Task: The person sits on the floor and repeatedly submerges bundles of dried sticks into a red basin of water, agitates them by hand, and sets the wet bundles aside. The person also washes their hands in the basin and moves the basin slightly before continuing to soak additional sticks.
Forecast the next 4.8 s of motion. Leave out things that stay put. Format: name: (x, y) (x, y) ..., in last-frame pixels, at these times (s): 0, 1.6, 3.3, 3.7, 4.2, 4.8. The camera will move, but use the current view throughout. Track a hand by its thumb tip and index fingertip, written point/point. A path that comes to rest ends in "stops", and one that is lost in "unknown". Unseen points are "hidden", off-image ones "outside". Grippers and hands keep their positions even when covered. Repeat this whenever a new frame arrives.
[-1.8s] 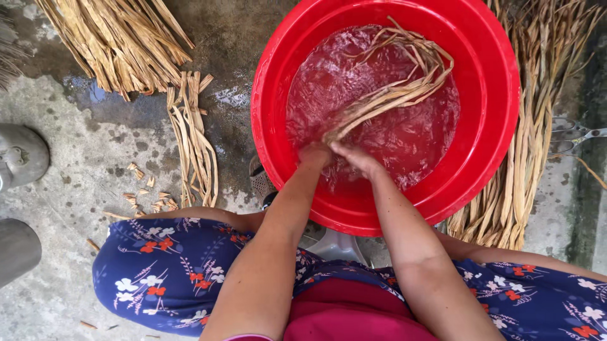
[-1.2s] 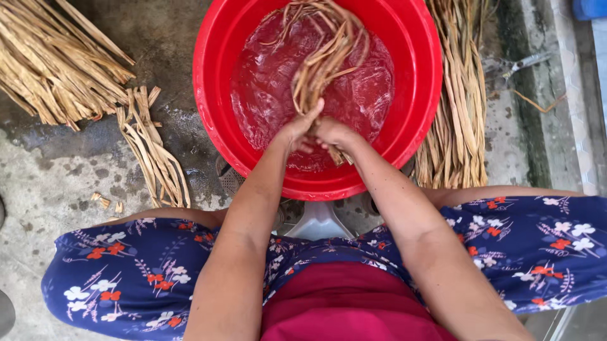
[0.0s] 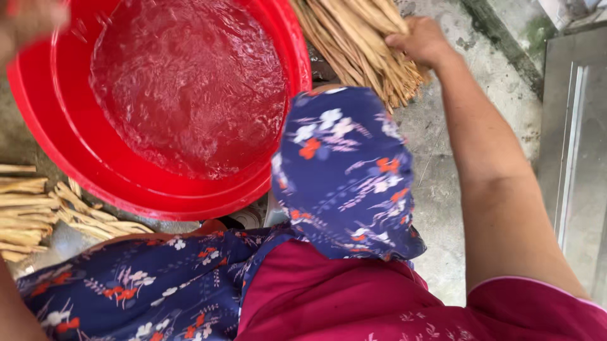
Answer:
small bundle of dried stalks: (100, 234) (100, 234) hidden (211, 94) (196, 80) (183, 92)
left hand: (37, 21)/(43, 15) (153, 226)/(138, 247) unknown

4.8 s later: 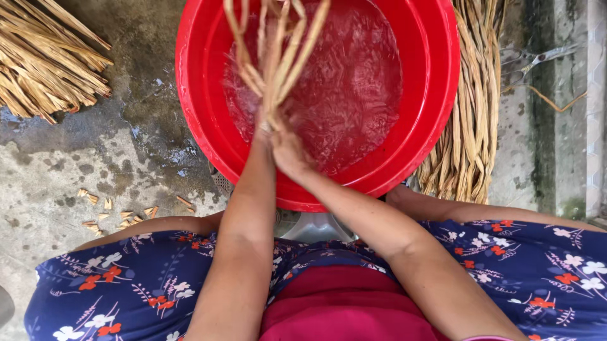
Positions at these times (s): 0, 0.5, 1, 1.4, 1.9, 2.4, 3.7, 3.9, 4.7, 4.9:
small bundle of dried stalks: (275, 66) (299, 82) (308, 71) (303, 66) (316, 70) (282, 80) (325, 90) (280, 88) (306, 94) (295, 93)
left hand: (276, 86)/(290, 86) (295, 97)/(282, 105) (313, 99)/(326, 105) (317, 97)/(327, 103) (340, 152)/(337, 142) (296, 85)/(319, 86) (313, 93)/(314, 98) (269, 75)/(288, 73) (330, 116)/(331, 126) (328, 132)/(331, 143)
right hand: (278, 125)/(276, 100) (337, 102)/(335, 95) (324, 98)/(318, 103) (314, 106)/(317, 95) (323, 106)/(341, 87) (297, 95)/(304, 76) (337, 95)/(345, 79) (288, 95)/(288, 75) (343, 78)/(345, 83) (301, 105)/(316, 94)

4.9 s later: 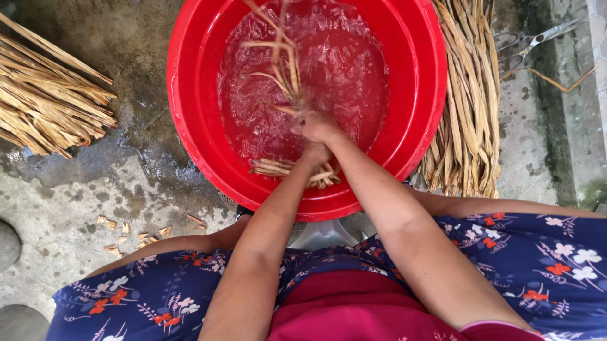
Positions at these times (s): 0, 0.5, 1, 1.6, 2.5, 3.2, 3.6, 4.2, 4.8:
small bundle of dried stalks: (294, 99) (321, 106) (336, 112) (254, 41) (304, 101) (297, 103) (301, 102) (303, 99) (306, 78)
left hand: (331, 135)/(334, 145) (316, 118)/(319, 120) (335, 131)/(334, 130) (247, 12)/outside (290, 113)/(292, 115) (302, 120)/(298, 121) (309, 128)/(291, 127) (307, 135)/(304, 128) (283, 118)/(282, 116)
right hand: (300, 112)/(315, 99) (385, 43)/(358, 50) (333, 82)/(327, 86) (341, 43)/(320, 48) (332, 109)/(332, 111) (316, 127)/(320, 125) (325, 126)/(325, 120) (320, 137)/(319, 132) (332, 117)/(333, 115)

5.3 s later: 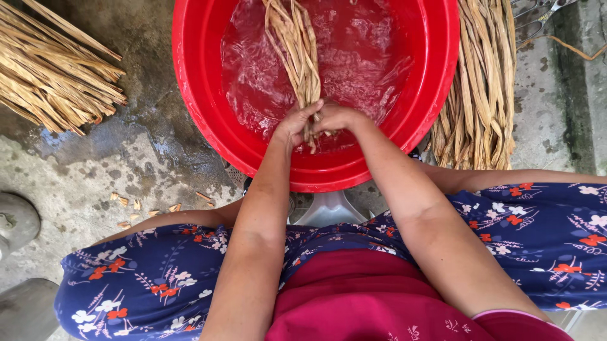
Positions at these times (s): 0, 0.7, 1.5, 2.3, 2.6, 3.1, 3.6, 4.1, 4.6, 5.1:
small bundle of dried stalks: (300, 66) (345, 91) (320, 73) (352, 82) (303, 28) (308, 40) (317, 23) outside outside (439, 86)
left hand: (318, 100)/(310, 98) (311, 172)/(303, 166) (308, 164)/(297, 162) (319, 170)/(310, 164) (259, 99)/(248, 87) (307, 87)/(314, 96) (352, 55)/(343, 68) outside unknown
right hand: (305, 124)/(308, 118) (357, 54)/(351, 52) (316, 54)/(313, 52) (357, 41)/(356, 35) (355, 36)/(380, 35) (302, 109)/(310, 88) (338, 96)/(343, 77) (406, 25)/outside (583, 54)/(578, 38) (435, 130)/(452, 108)

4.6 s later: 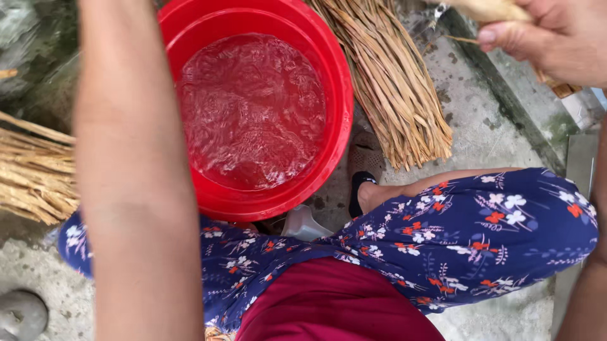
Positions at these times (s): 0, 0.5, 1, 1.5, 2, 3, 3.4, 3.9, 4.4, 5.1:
small bundle of dried stalks: (493, 11) (392, 98) hidden hidden hidden hidden hidden hidden hidden hidden
large bundle of dried stalks: (391, 76) (391, 76) (391, 76) (396, 79) (422, 76) (414, 78) (407, 78) (406, 83) (409, 74) (452, 50)
right hand: (479, 40)/(473, 28) (406, 136)/(415, 113) (386, 161)/(415, 137) (385, 166)/(407, 144) (431, 138)/(419, 137) (379, 171)/(404, 134) (362, 181)/(391, 145) (377, 156)/(398, 138) (355, 158)/(388, 129) (391, 147)/(413, 125)

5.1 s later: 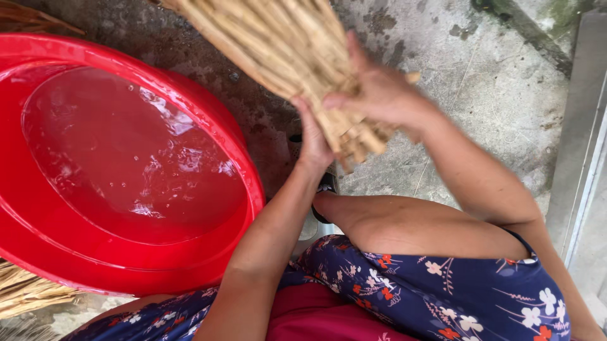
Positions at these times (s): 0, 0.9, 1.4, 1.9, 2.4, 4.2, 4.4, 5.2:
large bundle of dried stalks: (289, 52) (288, 60) (291, 58) (292, 54) (287, 56) (292, 61) (290, 66) (275, 53)
single bent dried stalk: hidden hidden hidden hidden hidden outside outside (368, 27)
left hand: (297, 98)/(339, 81) (297, 91)/(329, 80) (306, 87)/(337, 81) (308, 79)/(331, 72) (306, 79)/(329, 70) (305, 85)/(324, 77) (303, 85)/(322, 77) (293, 75)/(308, 69)
right hand: (331, 92)/(355, 33) (362, 30)/(358, 36) (370, 29)/(364, 26) (377, 6)/(378, 9) (362, 18)/(360, 26) outside outside (337, 46)/(334, 59)

